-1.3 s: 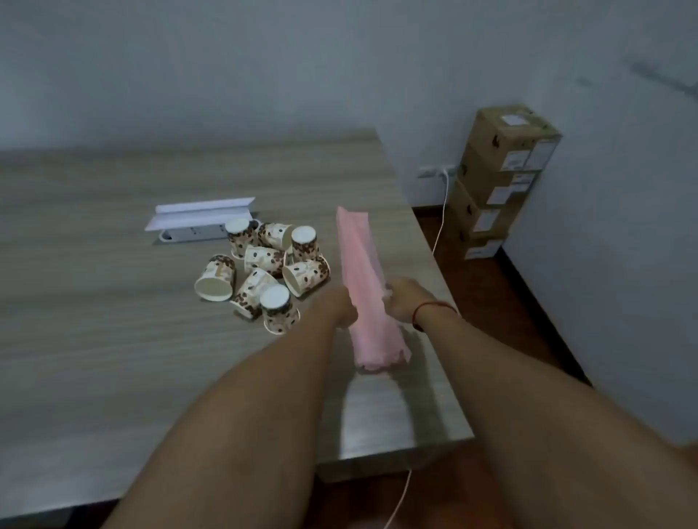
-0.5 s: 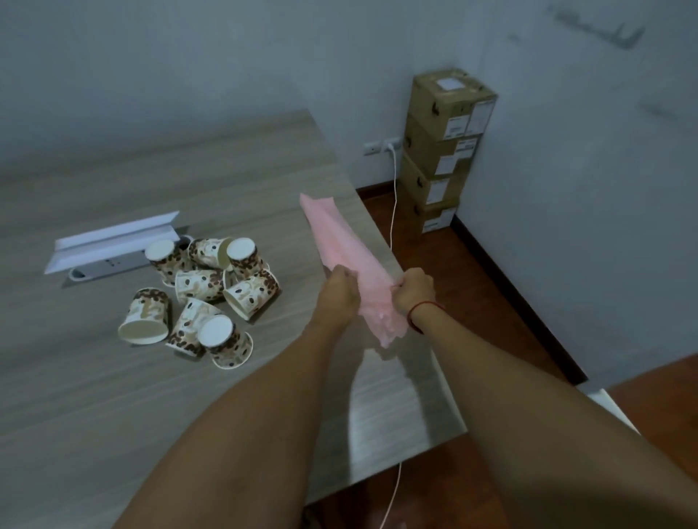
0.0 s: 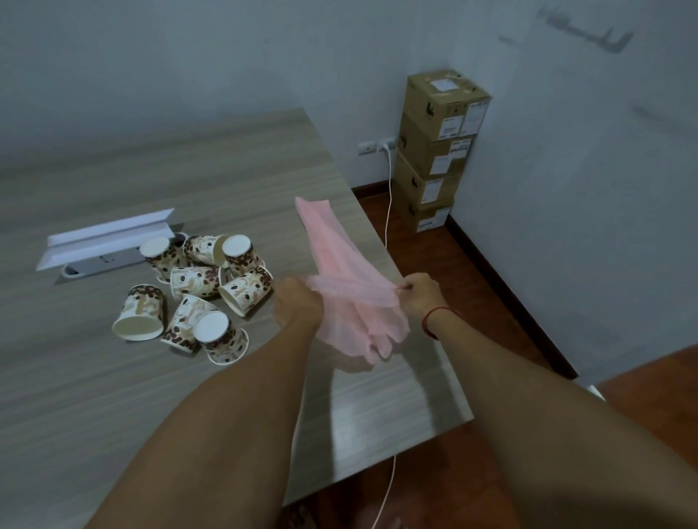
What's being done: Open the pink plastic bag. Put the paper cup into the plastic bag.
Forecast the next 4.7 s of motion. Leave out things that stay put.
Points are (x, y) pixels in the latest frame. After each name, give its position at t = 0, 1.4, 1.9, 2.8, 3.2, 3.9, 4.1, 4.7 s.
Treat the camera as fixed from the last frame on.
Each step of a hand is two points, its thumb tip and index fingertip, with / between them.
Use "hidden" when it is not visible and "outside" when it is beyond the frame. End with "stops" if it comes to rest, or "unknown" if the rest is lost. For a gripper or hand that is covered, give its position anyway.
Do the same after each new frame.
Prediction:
pink plastic bag: (352, 289) (401, 332) (405, 283) (335, 317) (284, 332) (267, 329) (256, 332) (263, 326)
patterned paper cup: (219, 336) (219, 336) (219, 336) (219, 336) (219, 336) (198, 348) (160, 332) (258, 298)
left hand: (303, 292)/(301, 289) (411, 286)/(407, 293) (394, 252)/(384, 267) (291, 290)/(289, 299) (213, 329)/(213, 307) (213, 340)/(171, 305) (166, 316)/(122, 306) (240, 275)/(261, 295)
right hand: (403, 292)/(393, 294) (491, 219)/(520, 219) (454, 245)/(462, 243) (315, 207)/(357, 211) (319, 238)/(341, 239) (291, 244)/(320, 251) (290, 258)/(307, 249) (288, 245)/(296, 219)

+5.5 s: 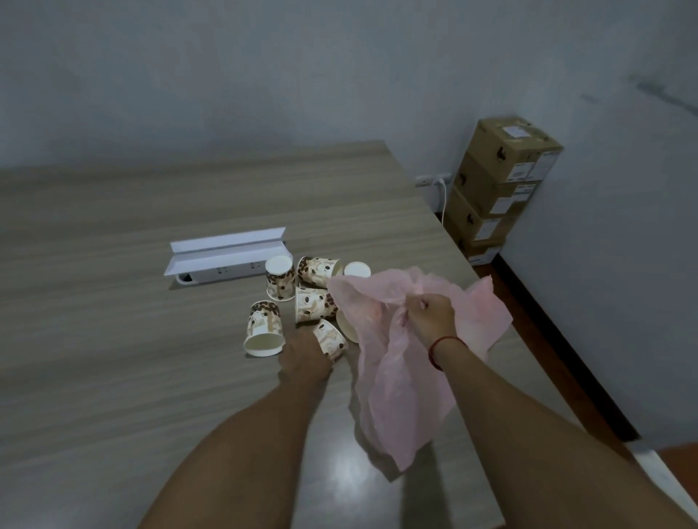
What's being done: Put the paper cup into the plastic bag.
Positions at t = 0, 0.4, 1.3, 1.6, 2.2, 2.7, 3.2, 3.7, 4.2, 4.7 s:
pink plastic bag: (409, 354) (422, 360) (477, 326) (450, 324) (456, 327) (470, 326) (432, 327) (445, 332) (481, 338) (435, 313)
patterned paper cup: (326, 340) (339, 321) (439, 329) (426, 314) (428, 318) hidden hidden hidden hidden hidden
patterned paper cup: (347, 323) (347, 323) (347, 323) (360, 320) (362, 298) (445, 280) hidden hidden hidden hidden
patterned paper cup: (264, 328) (264, 328) (264, 328) (264, 328) (264, 328) (264, 328) (256, 325) (287, 296) (426, 285) hidden
left hand: (340, 359)/(309, 336) (353, 330)/(321, 327) (422, 312)/(420, 328) (367, 310)/(368, 294) (382, 302)/(347, 297) (449, 286)/(432, 296) (302, 310)/(283, 300) (313, 302)/(271, 301) (450, 288)/(411, 294) (349, 291)/(340, 282)
right hand: (414, 299)/(408, 318) (444, 299)/(435, 312) (508, 286)/(497, 294) (467, 287)/(462, 300) (475, 291)/(467, 306) (497, 265)/(478, 276) (421, 281)/(415, 291) (428, 293)/(425, 305) (506, 279)/(496, 296) (431, 263)/(431, 273)

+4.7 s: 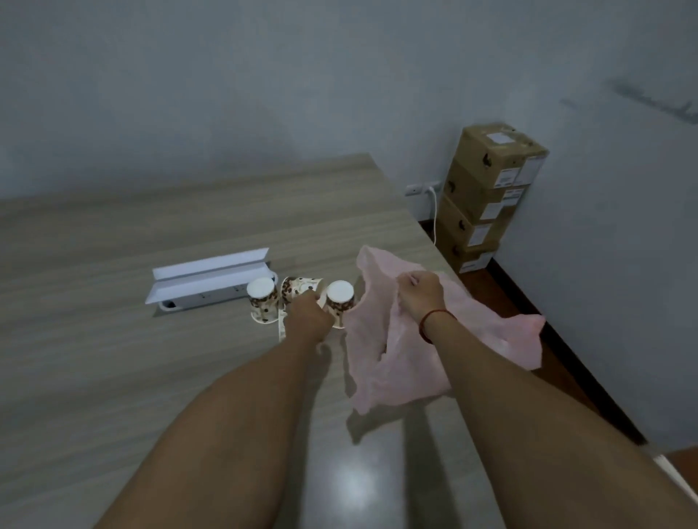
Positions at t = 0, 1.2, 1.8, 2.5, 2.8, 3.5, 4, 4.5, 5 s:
pink plastic bag: (414, 333) (453, 340) (406, 321) (433, 340) (437, 334) (393, 313) (396, 311) (423, 319) (393, 320)
patterned paper cup: (297, 324) (410, 334) (379, 321) (394, 340) (405, 342) hidden hidden hidden hidden
patterned paper cup: (340, 302) (340, 302) (344, 297) (372, 274) hidden hidden hidden hidden hidden
patterned paper cup: (302, 289) (302, 289) (302, 289) (302, 289) (302, 289) (307, 288) (322, 279) (399, 290) hidden
left hand: (328, 313)/(320, 303) (421, 285)/(439, 320) (348, 304)/(346, 275) (371, 260)/(345, 260) (388, 281)/(408, 307) (324, 279)/(303, 268) (337, 262)/(311, 264) (389, 238)/(396, 280) (319, 278)/(313, 279)
right hand: (409, 281)/(408, 293) (468, 256)/(467, 278) (397, 267)/(398, 272) (442, 262)/(439, 277) (458, 260)/(449, 275) (377, 264)/(374, 270) (389, 251)/(387, 258) (439, 242)/(433, 259) (378, 250)/(376, 259)

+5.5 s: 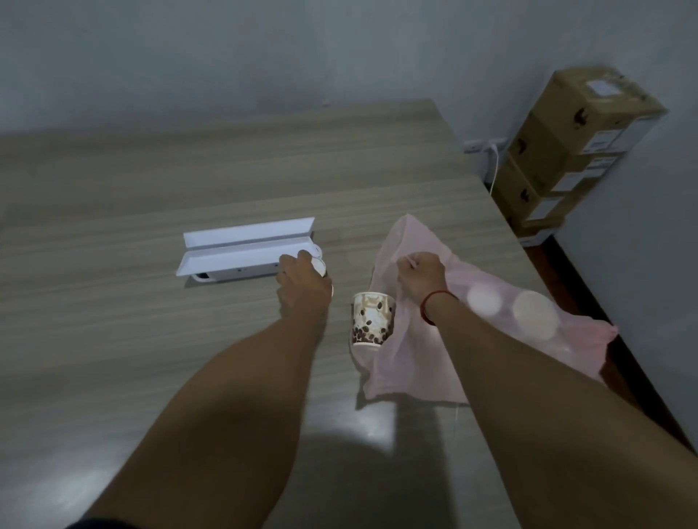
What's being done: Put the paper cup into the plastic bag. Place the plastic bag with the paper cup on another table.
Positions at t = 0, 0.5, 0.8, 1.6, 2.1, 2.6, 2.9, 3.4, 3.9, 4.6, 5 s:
pink plastic bag: (447, 325) (467, 340) (494, 346) (472, 333) (466, 324) (488, 326) (656, 355) outside hidden hidden hidden
patterned paper cup: (316, 275) (374, 265) (441, 263) (431, 319) (428, 312) hidden hidden hidden hidden hidden hidden
left hand: (327, 277)/(309, 263) (375, 249)/(338, 241) (438, 259)/(412, 263) (354, 289)/(344, 278) (374, 308)/(361, 318) (406, 257)/(404, 263) (677, 251)/(620, 271) unknown
right hand: (407, 263)/(404, 280) (456, 246)/(458, 263) (521, 230)/(527, 256) (476, 251)/(484, 266) (447, 267)/(456, 278) (535, 259)/(545, 279) outside unknown

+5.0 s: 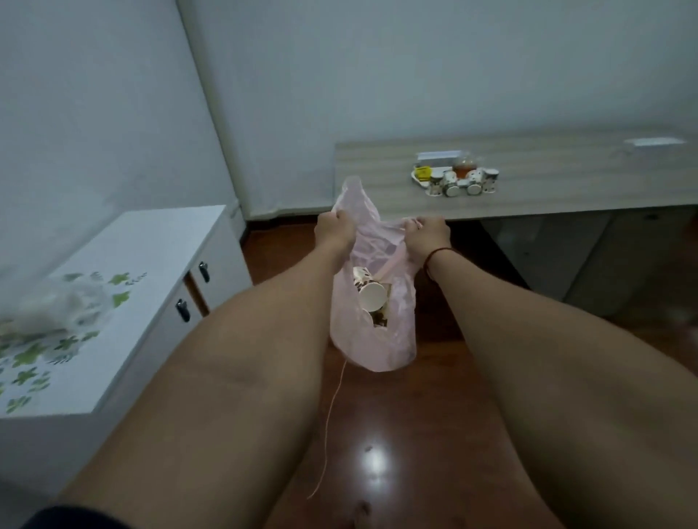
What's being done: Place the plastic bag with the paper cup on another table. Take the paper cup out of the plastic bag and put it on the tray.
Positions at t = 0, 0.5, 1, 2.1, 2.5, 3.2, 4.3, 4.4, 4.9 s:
pink plastic bag: (374, 286) (472, 210) (539, 161) (566, 158) (553, 160) (546, 164) (534, 169) (532, 170) (542, 157)
patterned paper cup: (490, 180) (490, 180) (490, 180) (490, 180) (490, 180) (499, 166) hidden hidden hidden
patterned paper cup: (473, 183) (473, 183) (473, 183) (473, 183) (473, 183) (473, 183) (477, 183) (477, 185) (508, 149)
left hand: (338, 214)/(344, 226) (453, 155)/(453, 168) (527, 114)/(529, 126) (537, 144)/(535, 150) (501, 160)/(499, 160) (506, 155)/(493, 154) (486, 176)/(470, 175) (486, 180)/(468, 175) (520, 144)/(499, 145)
right hand: (414, 222)/(406, 234) (508, 163)/(498, 171) (574, 124)/(568, 130) (590, 130)/(594, 131) (561, 142)/(566, 140) (552, 150)/(554, 149) (525, 157)/(528, 155) (524, 160)/(527, 158) (545, 134)/(551, 133)

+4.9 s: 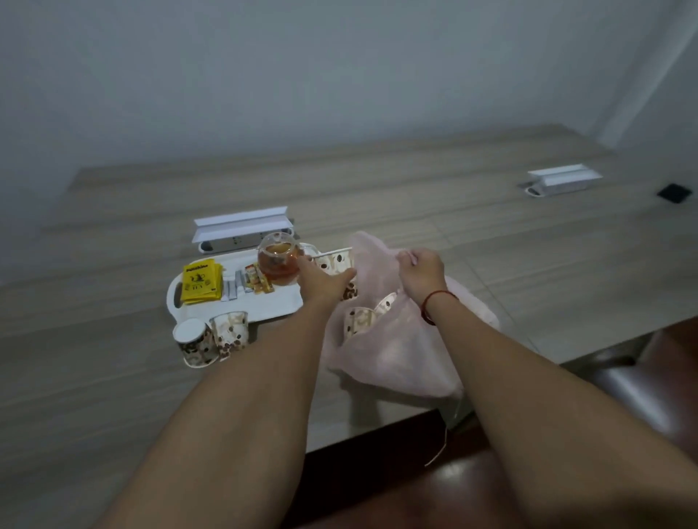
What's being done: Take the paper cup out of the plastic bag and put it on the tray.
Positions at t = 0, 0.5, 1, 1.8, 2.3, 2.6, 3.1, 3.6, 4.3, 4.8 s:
pink plastic bag: (401, 327) (388, 338) (369, 328) (373, 354) (344, 354) (340, 340) (338, 335) (362, 348) (357, 330) (358, 330)
patterned paper cup: (337, 272) (352, 332) (329, 325) hidden hidden hidden hidden hidden hidden hidden
patterned paper cup: (230, 333) (230, 333) (229, 323) (305, 296) (312, 335) hidden hidden hidden hidden hidden
patterned paper cup: (195, 341) (195, 341) (195, 341) (195, 341) (195, 341) (202, 338) (214, 331) (320, 273) (315, 314) (321, 314)
left hand: (356, 271)/(316, 261) (296, 309)/(298, 317) (249, 330)/(209, 323) (328, 308)/(289, 302) (269, 317)/(278, 319) (218, 327)/(197, 305) (215, 316)/(193, 307) (312, 261)/(295, 268) (293, 311)/(275, 311) (280, 320)/(272, 319)
right hand: (407, 254)/(416, 268) (376, 282)/(380, 295) (343, 291)/(346, 300) (369, 280)/(372, 302) (336, 281)/(341, 301) (306, 294)/(305, 311) (309, 296)/(310, 309) (376, 255)/(384, 273) (352, 266)/(357, 276) (351, 276)/(353, 284)

